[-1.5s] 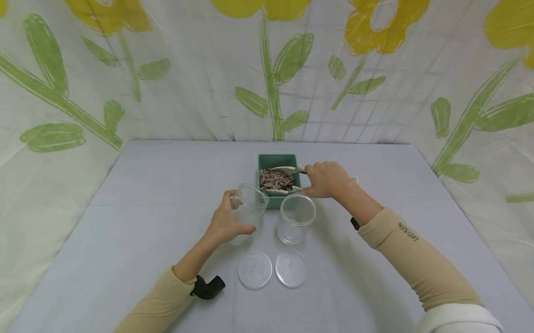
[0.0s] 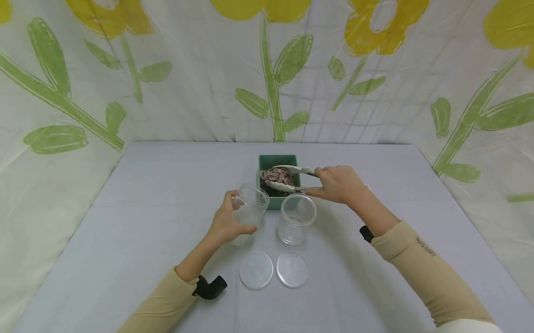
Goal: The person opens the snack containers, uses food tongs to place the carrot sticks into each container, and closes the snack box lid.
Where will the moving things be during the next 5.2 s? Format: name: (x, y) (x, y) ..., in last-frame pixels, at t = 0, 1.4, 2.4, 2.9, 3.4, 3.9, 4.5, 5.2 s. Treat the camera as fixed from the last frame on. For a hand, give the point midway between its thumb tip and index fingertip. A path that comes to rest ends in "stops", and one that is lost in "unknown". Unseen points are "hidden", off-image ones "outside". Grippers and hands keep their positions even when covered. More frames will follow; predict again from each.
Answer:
white-tipped metal food tongs: (307, 180) (316, 179) (310, 187) (308, 189) (305, 193) (298, 197) (293, 202) (314, 180)
clear plastic jar: (249, 207) (250, 207) (250, 209) (250, 212) (250, 217) (251, 218) (255, 221) (246, 213)
bunch of brownish snack sticks: (278, 176) (280, 173) (272, 187) (263, 198) (260, 205) (258, 211) (259, 220) (244, 218)
left hand: (244, 210) (244, 209) (244, 212) (244, 214) (246, 218) (245, 220) (250, 223) (243, 218)
right hand: (311, 188) (326, 188) (316, 191) (310, 195) (305, 197) (299, 203) (295, 206) (312, 182)

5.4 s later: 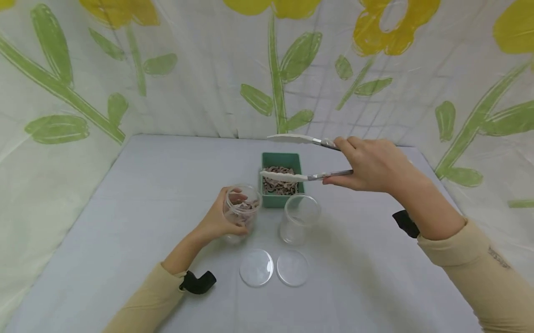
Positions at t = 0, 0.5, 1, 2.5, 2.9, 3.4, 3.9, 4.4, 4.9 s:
white-tipped metal food tongs: (321, 159) (317, 172) (304, 173) (314, 170) (321, 172) (325, 174) (319, 177) (311, 183) (306, 187)
clear plastic jar: (239, 213) (242, 206) (246, 212) (248, 209) (250, 207) stops
bunch of brownish snack sticks: hidden hidden hidden (276, 171) (280, 172) (279, 173) (265, 176) (255, 188) (256, 195)
right hand: (329, 165) (321, 178) (306, 181) (322, 179) (331, 184) (335, 183) (325, 185) (315, 190) (309, 192)

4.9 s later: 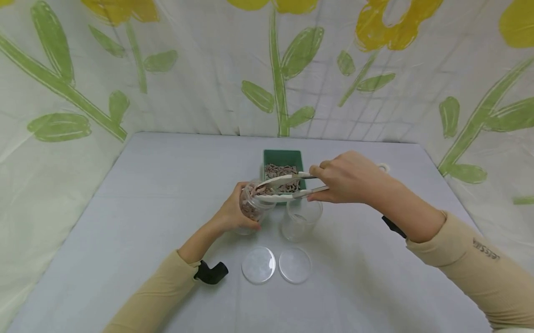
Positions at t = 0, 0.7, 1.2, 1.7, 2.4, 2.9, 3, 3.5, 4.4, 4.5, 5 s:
white-tipped metal food tongs: (308, 184) (313, 183) (319, 174) (321, 172) (327, 173) (336, 175) (339, 176) (345, 174) (350, 171) (350, 169) (342, 160)
single brownish snack stick: hidden (228, 181) (228, 181) (228, 181) (228, 181) (228, 177) (228, 177) (244, 160) hidden hidden hidden
left hand: (253, 206) (251, 206) (253, 206) (251, 206) (223, 188) (220, 180) (221, 179) (238, 170) (264, 210) (274, 224) (289, 227)
right hand: (311, 189) (317, 186) (323, 176) (328, 175) (333, 176) (343, 180) (345, 180) (351, 178) (357, 177) (357, 173) (341, 163)

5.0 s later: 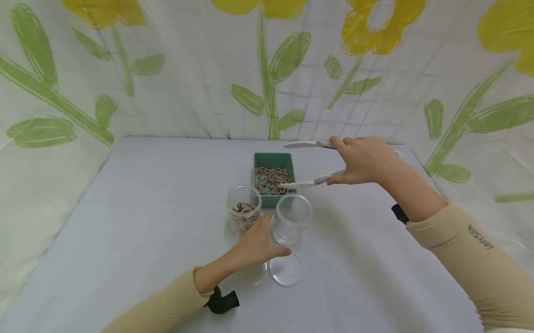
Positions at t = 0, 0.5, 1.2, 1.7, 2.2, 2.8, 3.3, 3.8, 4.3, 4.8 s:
white-tipped metal food tongs: (330, 162) (308, 164) (297, 164) (295, 163) (297, 162) (295, 166) (295, 168) (298, 169) (302, 167) (312, 163)
clear plastic jar: (292, 219) (292, 223) (271, 220) (274, 225) (275, 224) (277, 225) (278, 224) (278, 224) (278, 221) (277, 213)
left hand: (280, 230) (288, 222) (268, 219) (271, 226) (272, 227) (273, 227) (275, 227) (275, 227) (275, 224) (275, 212)
right hand: (330, 165) (305, 166) (294, 167) (293, 167) (297, 168) (293, 168) (297, 173) (302, 175) (306, 173) (314, 165)

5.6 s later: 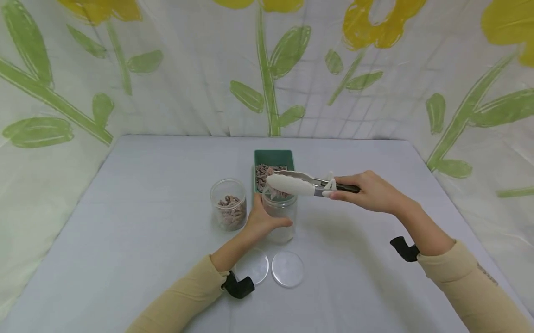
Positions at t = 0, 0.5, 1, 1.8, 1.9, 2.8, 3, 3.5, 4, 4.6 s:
white-tipped metal food tongs: (324, 187) (329, 198) (329, 185) (332, 178) (330, 173) (298, 169) (296, 168) (294, 164) (295, 167) (302, 166)
left hand: (277, 208) (277, 216) (276, 217) (276, 221) (277, 224) (277, 222) (277, 223) (276, 224) (277, 222) (276, 219)
right hand: (327, 190) (337, 198) (338, 186) (341, 178) (339, 174) (296, 170) (296, 171) (296, 171) (299, 175) (306, 173)

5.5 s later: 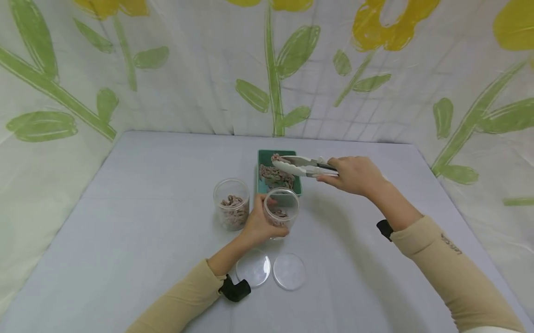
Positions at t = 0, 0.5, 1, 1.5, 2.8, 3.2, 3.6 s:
white-tipped metal food tongs: (316, 167) (324, 168) (330, 178) (327, 196) (348, 177) (341, 160) (317, 153)
bunch of brownish snack sticks: (280, 160) (283, 157) (282, 164) (276, 186) (278, 216) stops
right hand: (325, 177) (335, 178) (338, 189) (336, 205) (356, 186) (341, 164) (319, 156)

